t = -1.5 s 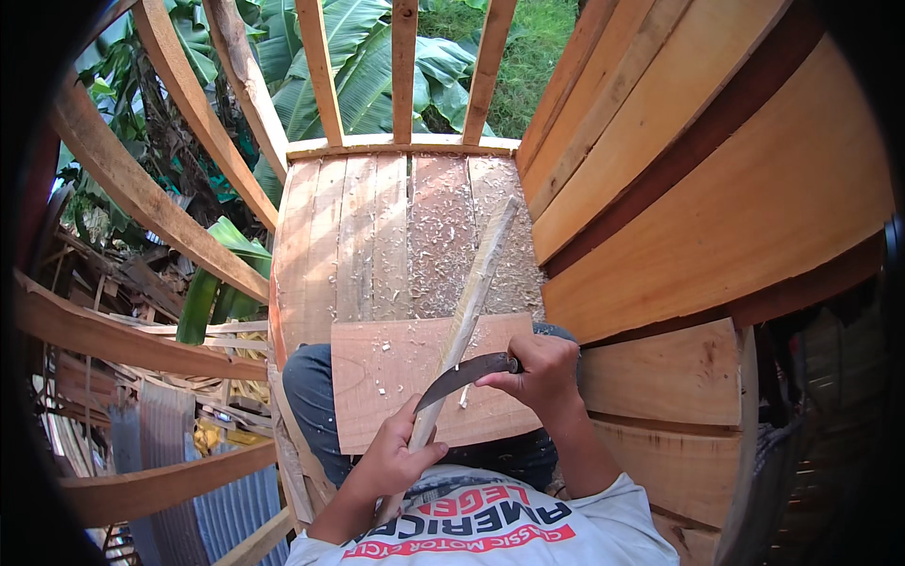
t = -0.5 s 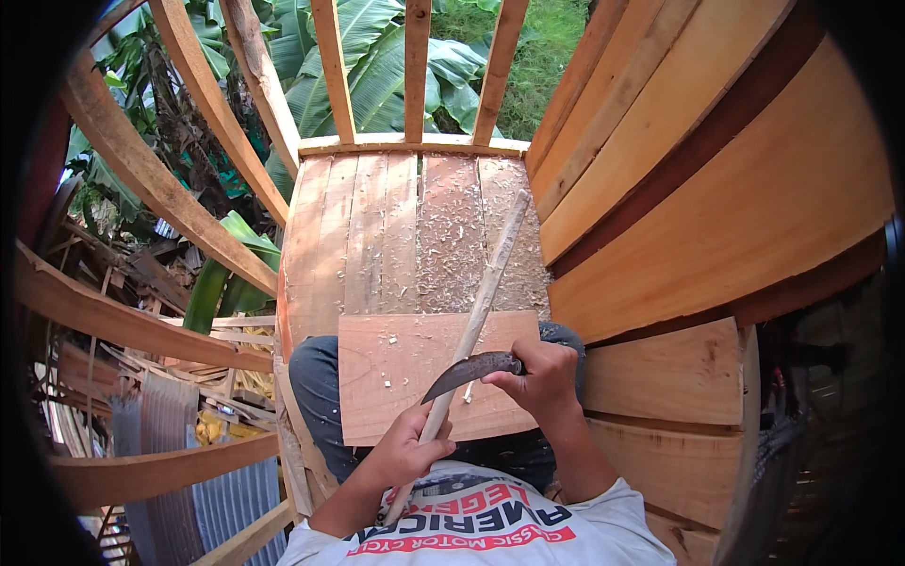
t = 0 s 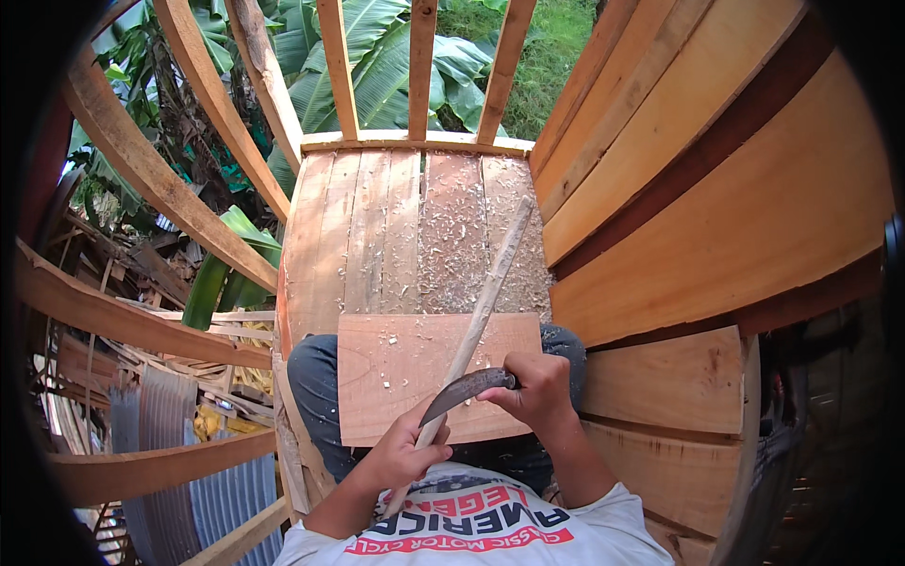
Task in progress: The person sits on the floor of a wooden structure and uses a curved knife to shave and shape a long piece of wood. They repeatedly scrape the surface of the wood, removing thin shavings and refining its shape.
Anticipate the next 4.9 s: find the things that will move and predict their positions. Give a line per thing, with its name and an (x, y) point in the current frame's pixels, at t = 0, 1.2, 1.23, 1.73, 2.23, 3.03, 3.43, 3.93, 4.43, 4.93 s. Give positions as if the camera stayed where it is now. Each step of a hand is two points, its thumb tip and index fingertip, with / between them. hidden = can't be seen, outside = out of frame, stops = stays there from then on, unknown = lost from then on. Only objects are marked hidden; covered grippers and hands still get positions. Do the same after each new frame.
long wooden stick: (464, 354) (470, 340) (466, 342) (481, 345) (478, 351) (476, 350) (480, 371) (445, 333) (468, 348) (466, 360)
curved knife: (477, 382) (465, 388) (476, 365) (508, 335) (477, 373) (514, 317) (513, 340) (551, 316) (501, 316) (508, 309)
left hand: (446, 453)/(459, 406) (452, 457)/(443, 434) (457, 456)/(446, 434) (462, 448)/(458, 421) (458, 440)/(465, 402) (458, 435)/(463, 406) (468, 429)/(476, 379) (440, 427)/(442, 403) (448, 444)/(448, 419) (440, 449)/(440, 422)
right hand: (471, 392)/(513, 379) (469, 395)/(507, 382) (485, 375)/(518, 369) (494, 361)/(518, 358) (483, 374)/(506, 366) (498, 354)/(525, 356) (520, 339)/(532, 342) (530, 335)/(530, 341) (498, 342)/(513, 343) (491, 366)/(508, 367)

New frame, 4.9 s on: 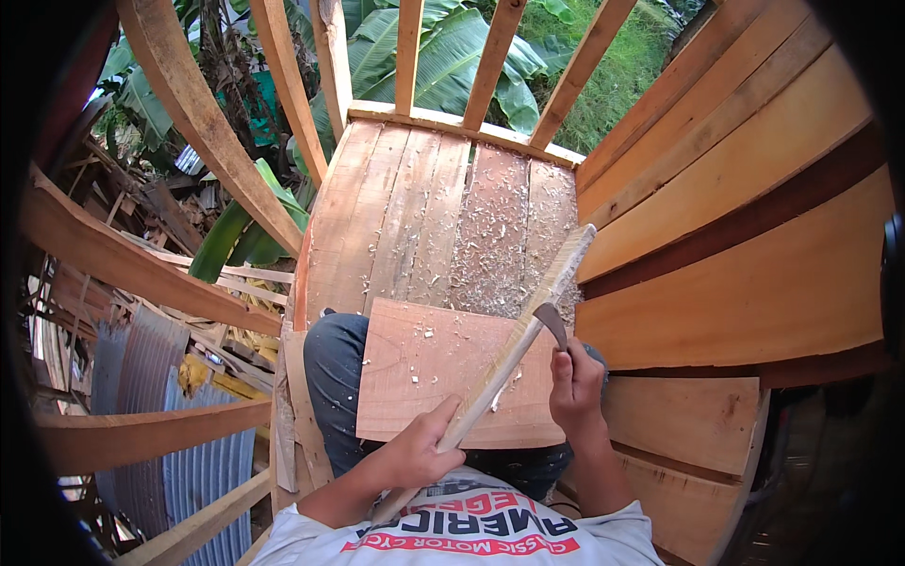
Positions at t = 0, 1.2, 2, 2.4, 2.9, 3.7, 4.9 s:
long wooden stick: (502, 368) (506, 374) (467, 304) (385, 299) (512, 357) (537, 321) (537, 333)
curved knife: (554, 324) (579, 319) (549, 388) (573, 392) (644, 349) (661, 300) (586, 304)
left hand: (460, 454)/(465, 427) (455, 463)/(469, 435) (469, 420)/(458, 392) (463, 312)/(439, 294) (492, 366)/(506, 329) (464, 424)/(445, 397) (490, 430)/(478, 405)
right hand: (529, 378)/(542, 381) (554, 356)/(558, 369) (524, 397)/(525, 402) (533, 412)/(539, 421) (572, 349)/(591, 365) (594, 333)/(610, 347) (611, 291)/(615, 316)

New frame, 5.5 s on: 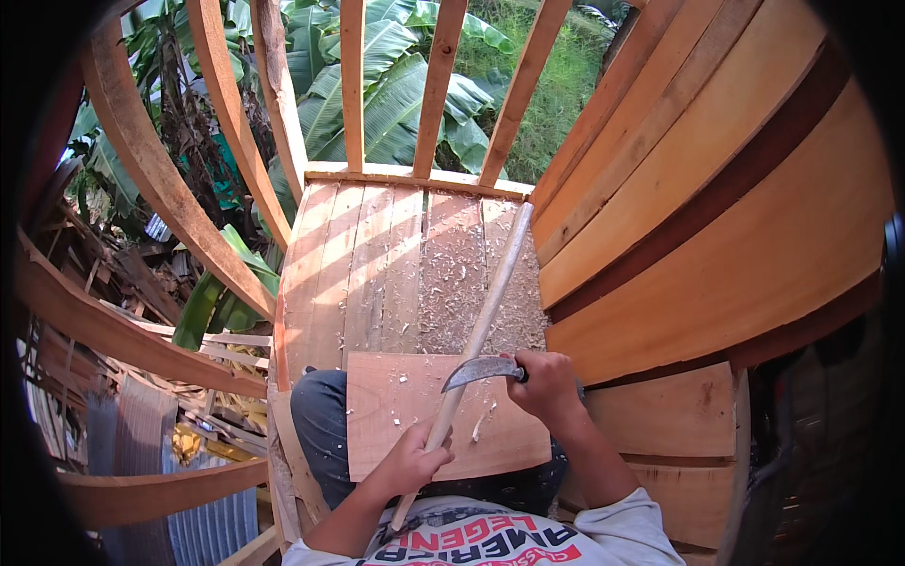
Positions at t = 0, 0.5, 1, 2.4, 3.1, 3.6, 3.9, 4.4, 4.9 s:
long wooden stick: (468, 361) (491, 363) (481, 357) (514, 386) (508, 373) (497, 384) (452, 417) (446, 426) (448, 424)
curved knife: (489, 368) (559, 276) (531, 354) (563, 351) (532, 385) (522, 381) (515, 389) (479, 408) (491, 389)
left hand: (451, 456)/(439, 449) (461, 480)/(458, 464) (469, 455)/(469, 443) (469, 489)/(473, 464) (473, 467)/(463, 436) (460, 479)/(464, 439) (420, 490)/(423, 448) stops
right hand: (514, 353)/(525, 364) (563, 292)/(570, 312) (543, 352)/(550, 366) (580, 358)/(579, 368) (531, 400)/(547, 403) (539, 404)/(551, 400) (525, 416)/(529, 406) (509, 422)/(516, 415) (508, 417)/(514, 409)

